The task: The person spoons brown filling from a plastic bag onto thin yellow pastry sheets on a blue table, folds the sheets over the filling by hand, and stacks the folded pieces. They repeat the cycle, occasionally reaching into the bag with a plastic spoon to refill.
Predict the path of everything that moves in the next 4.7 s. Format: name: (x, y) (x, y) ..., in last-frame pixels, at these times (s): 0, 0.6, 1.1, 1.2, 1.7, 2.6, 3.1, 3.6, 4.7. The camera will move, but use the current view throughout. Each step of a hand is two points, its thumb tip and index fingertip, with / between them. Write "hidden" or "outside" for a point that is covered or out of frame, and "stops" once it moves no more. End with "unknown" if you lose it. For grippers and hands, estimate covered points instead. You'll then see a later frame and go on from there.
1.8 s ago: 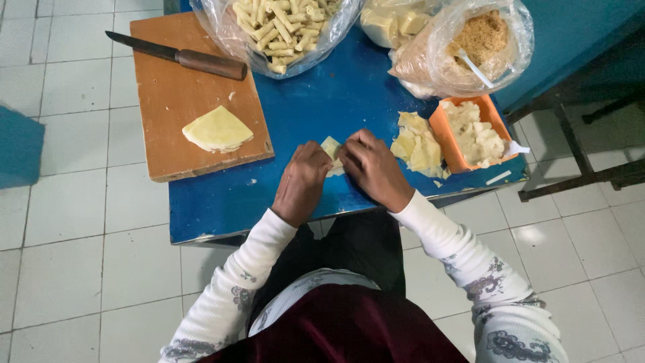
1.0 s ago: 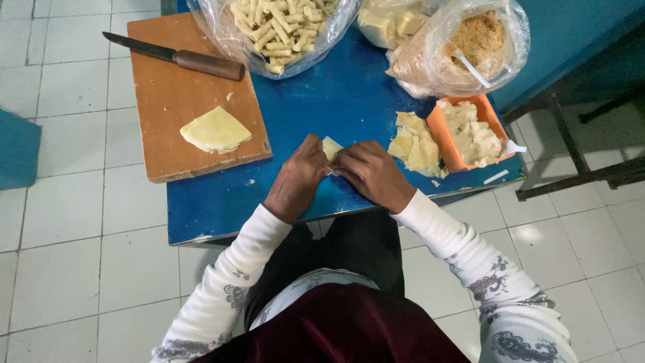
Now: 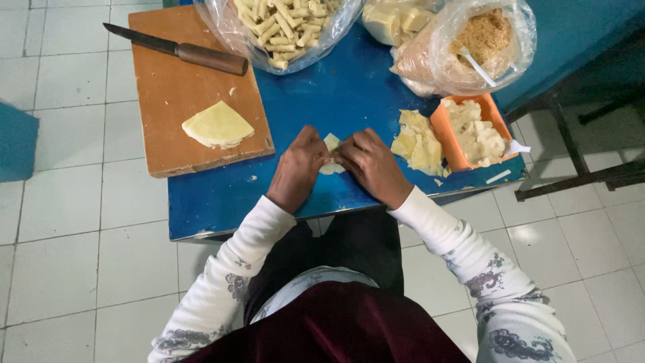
small rolled pastry sheet: (332, 147) (329, 146) (327, 142) (328, 142) (348, 138) hidden hidden hidden hidden
white plastic filling spoon: (477, 66) (477, 66) (477, 66) (477, 66) (477, 66) (470, 61) (481, 66) (487, 59) (351, 173)
left hand: (330, 156)/(324, 157) (326, 168)/(322, 152) (330, 182)/(330, 160) (329, 180)/(330, 159) (327, 176)/(326, 161) (321, 154)/(317, 153) (319, 161)/(314, 164) (312, 176)/(302, 162) (317, 179)/(310, 154)
right hand: (338, 160)/(338, 151) (347, 157)/(330, 135) (332, 145)/(324, 130) (338, 144)/(326, 127) (354, 134)/(338, 119) (482, 71)/(488, 61) (494, 72)/(493, 66) (505, 71)/(503, 63) (383, 182)/(376, 177)

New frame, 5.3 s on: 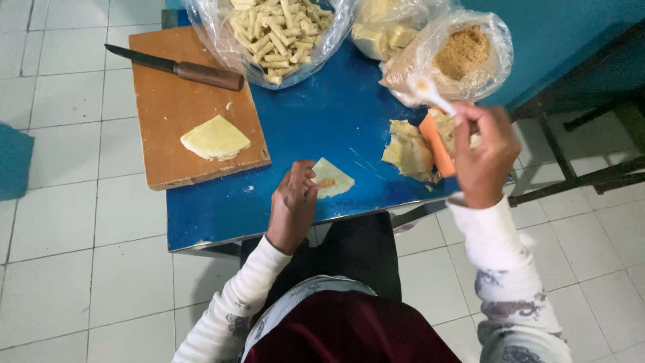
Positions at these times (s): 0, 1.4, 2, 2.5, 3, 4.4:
thin pastry wrapper: (331, 179) (325, 176) (325, 171) (324, 167) (322, 172) (315, 158)
white plastic filling spoon: (435, 98) (461, 112) stops
left hand: (315, 185)/(312, 165) (328, 203)/(324, 181) (322, 184)/(319, 177) (322, 176)/(318, 175) (322, 181)/(319, 172) (289, 153)/(288, 138)
right hand: (458, 116)/(458, 113) (340, 189)/(337, 180) (339, 183)/(329, 173) (328, 177)/(331, 171) (332, 175)/(330, 167) (327, 162)/(324, 152)

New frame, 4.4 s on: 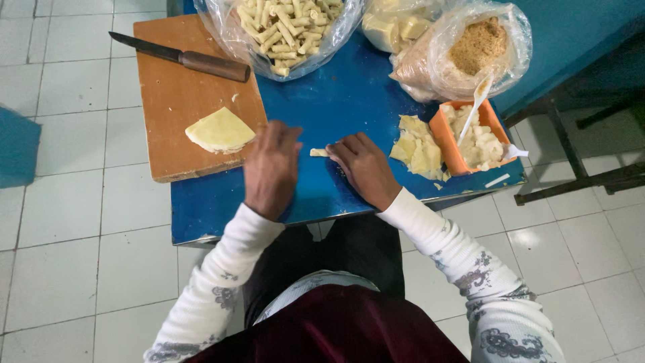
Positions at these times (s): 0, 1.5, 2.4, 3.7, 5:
stack of yellow pastry sheets: (220, 131) (397, 134) (322, 162) (317, 166) (325, 177)
left hand: (295, 147)/(294, 132) (312, 170)/(310, 147) (326, 173)/(328, 149) (326, 172)/(315, 145) (324, 187)/(320, 154)
right hand: (333, 157)/(330, 147) (396, 140)/(401, 123) (335, 175)/(337, 174) (344, 165)/(330, 164) (332, 178)/(334, 179)

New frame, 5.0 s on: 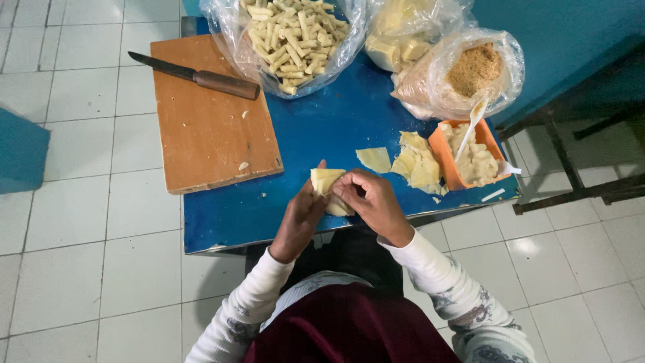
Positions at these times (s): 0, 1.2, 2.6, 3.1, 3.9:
stack of yellow pastry sheets: (328, 188) (295, 201) (309, 199) (308, 201) (318, 190)
thin yellow pastry sheet: hidden hidden (362, 126) (334, 147) (337, 144)
left hand: (327, 197)/(324, 165) (287, 203)/(287, 178) (300, 200)/(301, 181) (300, 203)/(301, 185) (319, 194)/(317, 171)
right hand: (335, 189)/(337, 189) (390, 141)/(381, 135) (362, 133)/(362, 117) (340, 162)/(340, 135) (331, 192)/(330, 192)

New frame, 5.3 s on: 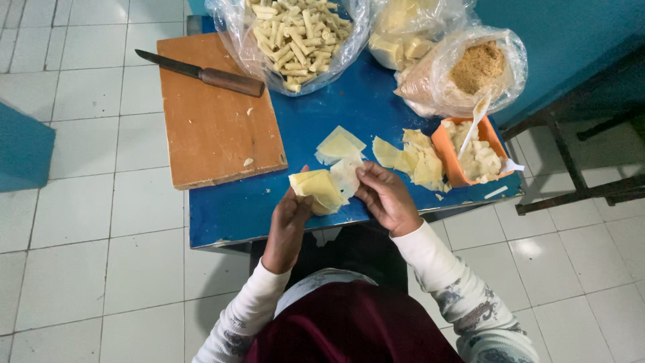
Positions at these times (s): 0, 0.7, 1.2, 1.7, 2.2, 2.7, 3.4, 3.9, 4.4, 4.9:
stack of yellow pastry sheets: (316, 190) (301, 195) (312, 190) (321, 190) (329, 182) (331, 181) (328, 181) (328, 184) stops
thin yellow pastry sheet: (347, 175) (341, 155) stops
left hand: (310, 197)/(307, 171) (294, 203)/(291, 176) (313, 204)/(307, 176) (320, 200)/(315, 172) (325, 194)/(323, 162) (329, 193)/(324, 159) (324, 193)/(317, 154) (328, 193)/(319, 158) (323, 194)/(319, 158) (329, 192)/(327, 164)
right hand: (362, 169)/(358, 170) (343, 172)/(338, 163) (324, 209)/(325, 196) (332, 198)/(330, 194) (339, 188)/(336, 186) (341, 186)/(338, 189) (336, 186)/(337, 185) (337, 183)/(335, 189) (335, 187)/(333, 185) (338, 188)/(335, 193)

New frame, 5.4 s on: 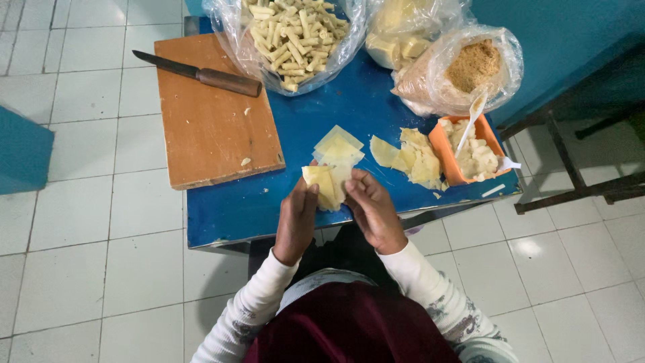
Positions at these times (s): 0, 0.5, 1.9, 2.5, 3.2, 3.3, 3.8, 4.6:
stack of yellow pastry sheets: (321, 188) (310, 187) (304, 191) (314, 196) (297, 183) (301, 182) (321, 175) (325, 176)
thin yellow pastry sheet: (341, 175) (341, 159) (340, 153) hidden hidden hidden hidden hidden
thin yellow pastry sheet: hidden hidden hidden (338, 179) (341, 169) (342, 169) (344, 155) (344, 155)
left hand: (315, 186)/(316, 164) (293, 186)/(296, 164) (288, 192)/(291, 170) (302, 190)/(310, 175) (270, 186)/(287, 166) (273, 183)/(290, 163) (314, 183)/(318, 157) (325, 185)/(320, 154)
right hand: (354, 181)/(349, 176) (369, 160)/(359, 159) (342, 177)/(339, 169) (345, 175)/(345, 175) (344, 186)/(341, 177) (340, 189)/(341, 176) (334, 182)/(334, 176) (336, 176)/(335, 180)

